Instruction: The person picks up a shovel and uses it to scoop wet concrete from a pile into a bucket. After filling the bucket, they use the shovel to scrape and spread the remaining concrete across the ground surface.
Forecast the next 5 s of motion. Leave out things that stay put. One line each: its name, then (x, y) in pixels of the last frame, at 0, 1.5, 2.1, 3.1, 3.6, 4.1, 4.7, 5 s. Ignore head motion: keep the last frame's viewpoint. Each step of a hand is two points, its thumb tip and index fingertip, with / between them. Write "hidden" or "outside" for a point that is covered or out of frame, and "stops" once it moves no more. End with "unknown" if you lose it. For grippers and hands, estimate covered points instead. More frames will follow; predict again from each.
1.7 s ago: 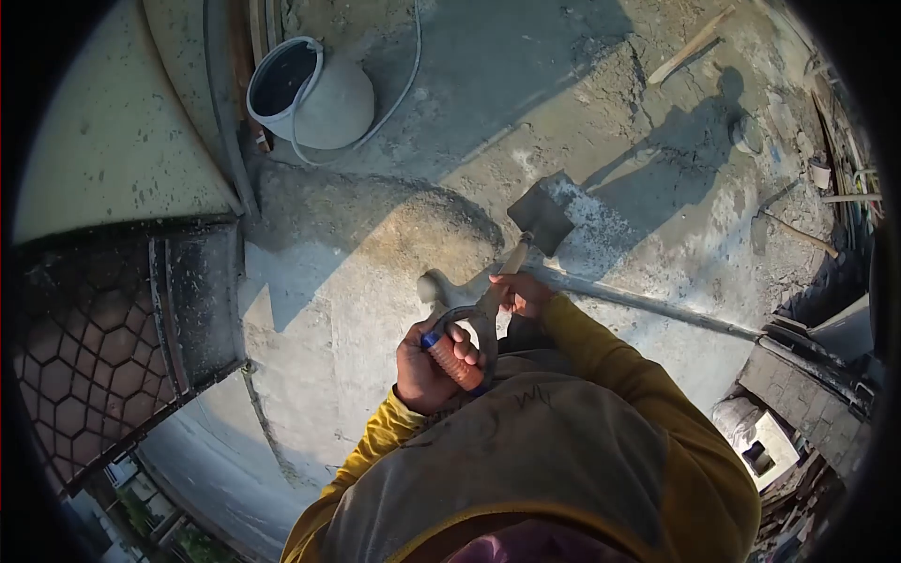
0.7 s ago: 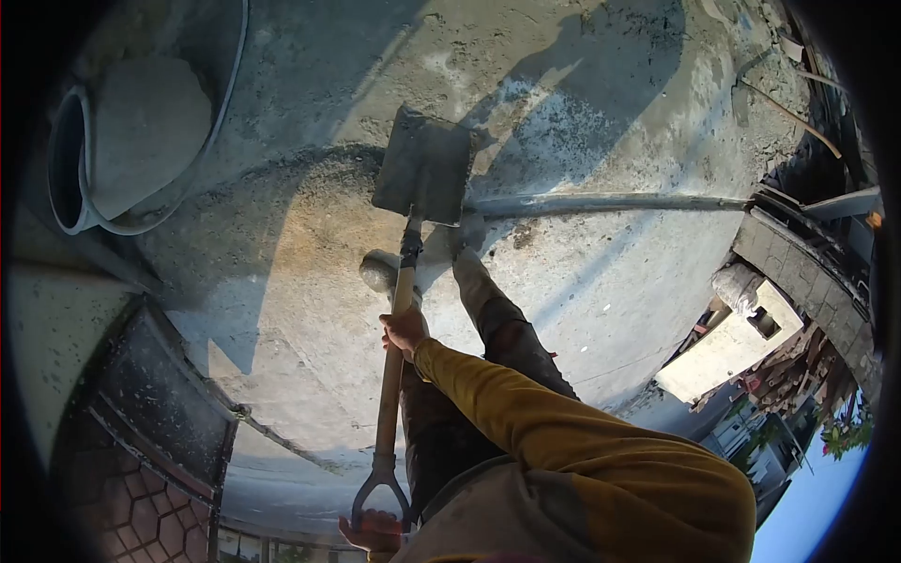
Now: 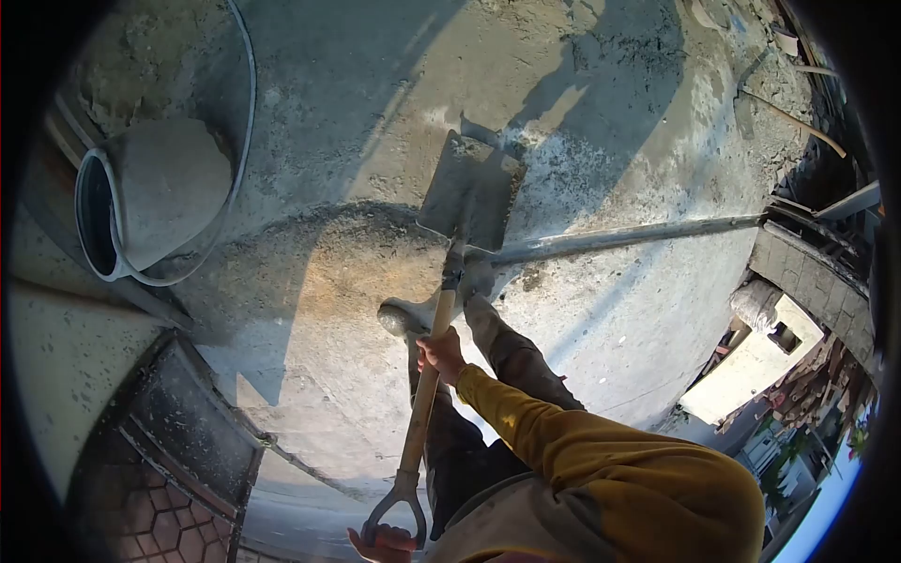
square shovel with orange D-grip: (441, 324) (641, 222) (681, 76) (704, 74) (722, 120) (714, 175) (745, 85) (761, 75)
left hand: (358, 525)/(388, 531) (599, 399)/(620, 408) (719, 174)/(738, 195) (649, 187)/(666, 196) (709, 250)/(720, 263) (781, 322)/(786, 319) (754, 185)/(764, 188) (777, 167)/(783, 161)
right hand: (419, 335)/(430, 332) (599, 220)/(594, 228) (653, 70)/(647, 82) (703, 45)/(706, 49) (705, 100)/(705, 105) (704, 168)/(706, 169) (724, 63)/(727, 66) (740, 46)/(744, 49)

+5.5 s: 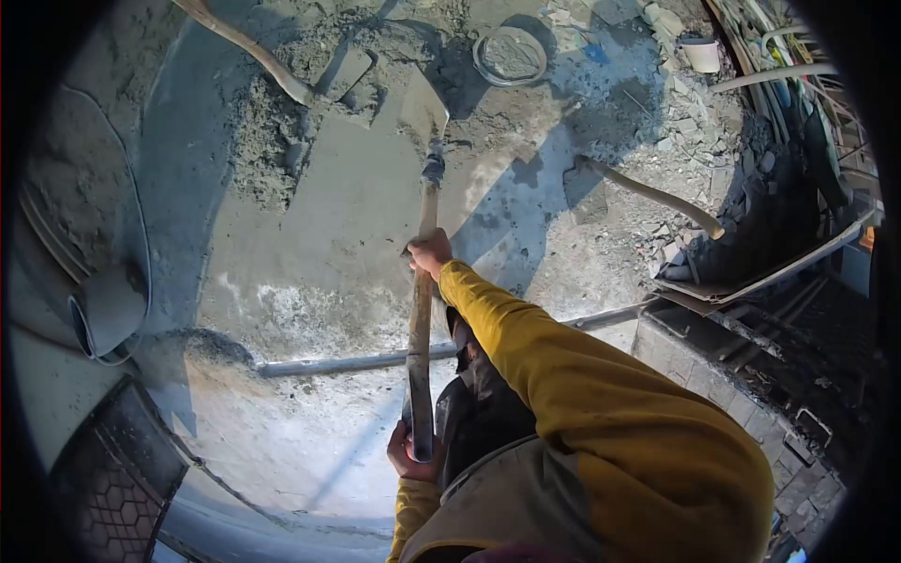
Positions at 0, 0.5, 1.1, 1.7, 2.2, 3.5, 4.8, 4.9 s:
square shovel with orange D-grip: (425, 260) (468, 271) (549, 191) (561, 162) (572, 156) (573, 151) (510, 33) (507, 29)
hoe with wooden handle: (645, 191) (645, 191) (650, 193) (712, 253) (733, 290) (698, 284) (722, 176) (722, 176)
left hand: (403, 422)/(413, 420) (402, 418)/(407, 426) (483, 353)/(504, 376) (490, 244)/(511, 279) (529, 182)/(532, 194) (474, 236)/(510, 265) outside outside
right hand: (407, 246)/(419, 241) (652, 222)/(657, 199) (723, 225)/(719, 225) (758, 281)/(756, 282) (762, 311)/(758, 308) (690, 340)/(686, 348) (700, 53)/(700, 60) (696, 42)/(696, 50)

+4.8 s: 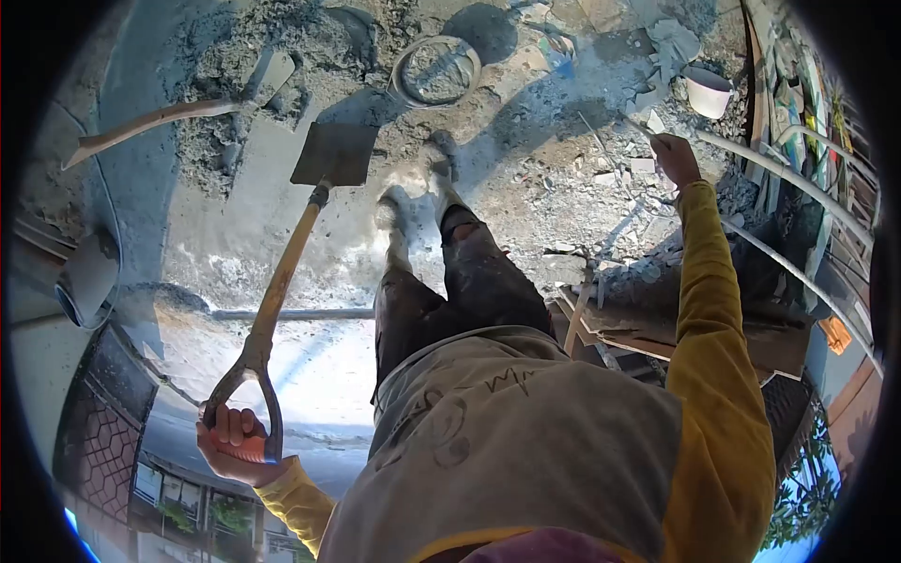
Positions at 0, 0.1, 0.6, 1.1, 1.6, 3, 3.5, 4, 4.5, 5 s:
square shovel with orange D-grip: (291, 256) (289, 254) (268, 264) (251, 285) (251, 294) (253, 298) (247, 300) (257, 291) (267, 326) (325, 346)
white rope with metal hook: (746, 155) (739, 146) (656, 120) (548, 67) (545, 62) (524, 56) (432, 33) (509, 48) outside hidden
left hand: (196, 421)/(210, 421) (193, 421)/(205, 413) (199, 426)/(202, 405) (206, 430)/(207, 407) (215, 432)/(214, 409) (215, 434)/(217, 411) (215, 435)/(214, 411) (212, 433)/(212, 413) (235, 431)/(239, 419) (298, 446)/(323, 445)
right hand: (653, 144)/(652, 149) (650, 134)/(649, 139) (549, 71)/(547, 77) (401, 67)/(410, 73) (412, 64)/(424, 75) (404, 58)/(411, 67) (446, 36)/(454, 54) (508, 41)/(516, 19) (465, 290)/(466, 271) (469, 286)/(468, 276)

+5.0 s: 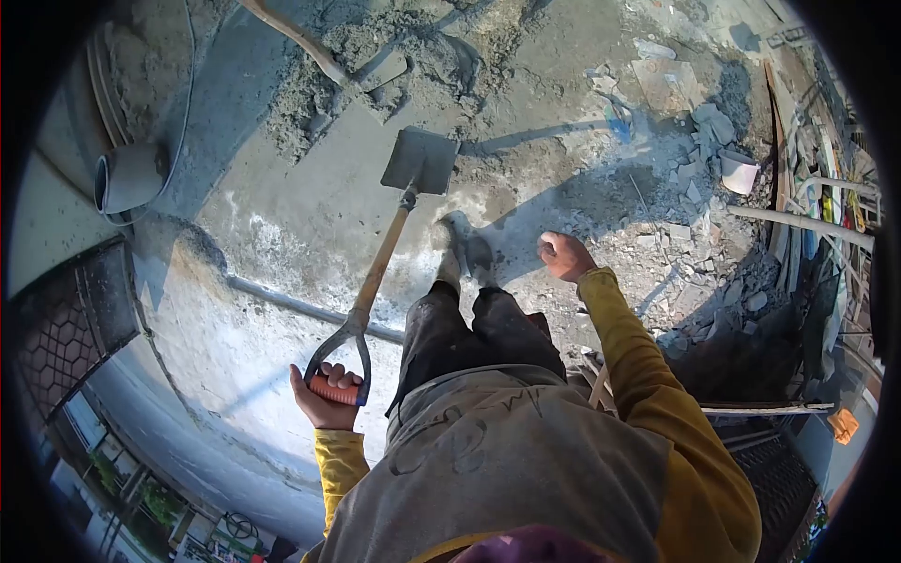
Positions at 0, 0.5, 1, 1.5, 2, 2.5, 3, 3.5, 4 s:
square shovel with orange D-grip: (386, 251) (427, 274) (361, 312) (372, 393) (386, 352) (416, 226) (430, 197) (442, 164) (456, 113)
left hand: (291, 367)/(325, 374) (348, 379)/(378, 392) (319, 425)/(338, 433) (316, 490)/(329, 487) (326, 460)/(341, 464) (367, 327)/(384, 336) (353, 330)/(374, 335) (372, 291)/(391, 296) (435, 246)/(451, 248)
right hand: (539, 251)/(539, 245) (431, 278)/(430, 284) (368, 305)/(374, 308) (364, 400)/(369, 401) (370, 368)/(373, 370) (417, 220)/(422, 221) (423, 202)/(427, 205) (434, 160)/(440, 161) (439, 101)/(450, 99)

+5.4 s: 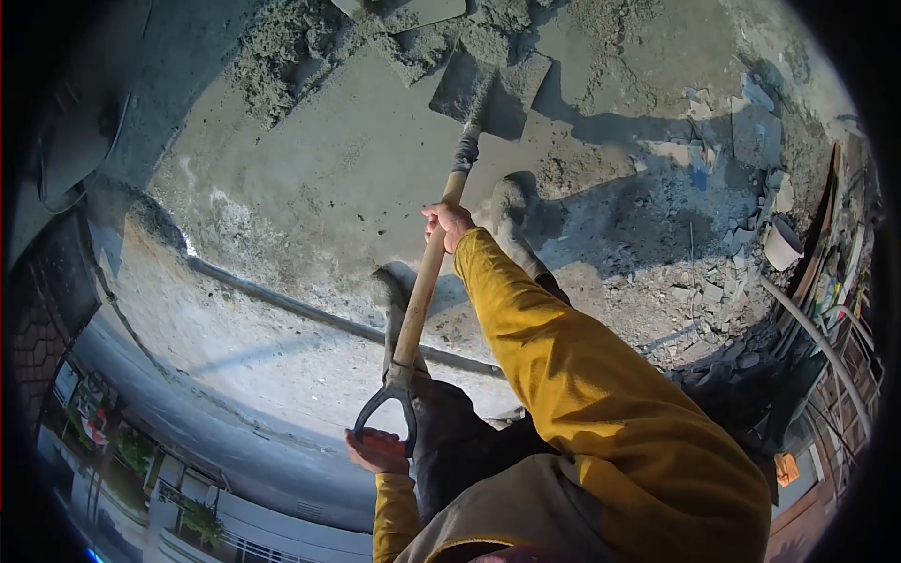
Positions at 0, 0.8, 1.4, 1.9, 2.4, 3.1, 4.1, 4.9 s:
square shovel with orange D-grip: (441, 232) (571, 92) (637, 324) (578, 399) (566, 374) (510, 396) (696, 144) (694, 221)
left hand: (345, 439)/(372, 442) (512, 331)/(545, 336) outside/(523, 548) (537, 530)/(540, 518) (537, 420)/(515, 420) (518, 381)/(512, 381) (663, 89)/(659, 88) (682, 122)/(680, 130)
right hand: (423, 219)/(432, 222) (549, 94)/(561, 99) (592, 254)/(594, 269) (569, 466)/(543, 463) (533, 496)/(529, 489) (485, 527)/(485, 532) (724, 334)/(720, 343) (623, 407)/(625, 411)

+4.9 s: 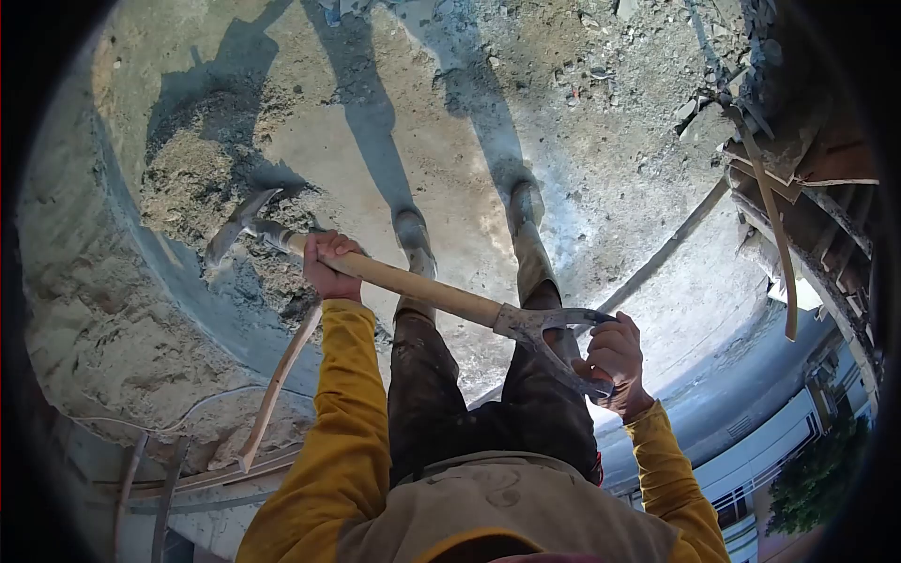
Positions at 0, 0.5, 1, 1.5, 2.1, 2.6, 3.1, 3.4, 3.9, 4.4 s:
square shovel with orange D-grip: (380, 274) (622, 267) (597, 205) (370, 80) (269, 194) (306, 219) (467, 150) (248, 130) (274, 152) (238, 252)
left hand: (315, 232)/(322, 244) (626, 240)/(620, 244) (584, 177)/(579, 181) (367, 68)/(366, 72) (259, 171)/(259, 182) (285, 182)/(289, 192) (471, 128)/(473, 134) (259, 116)/(258, 123) (264, 134)/(265, 140) (221, 234)/(226, 243)
right hand: (583, 364)/(593, 363) (715, 411)/(711, 428) (745, 335)/(747, 357) (589, 44)/(605, 63) (440, 227)/(451, 244) (594, 320)/(610, 335) (734, 294)/(733, 321) (304, 64)/(293, 76) (405, 126)/(401, 145) (403, 275)/(413, 283)

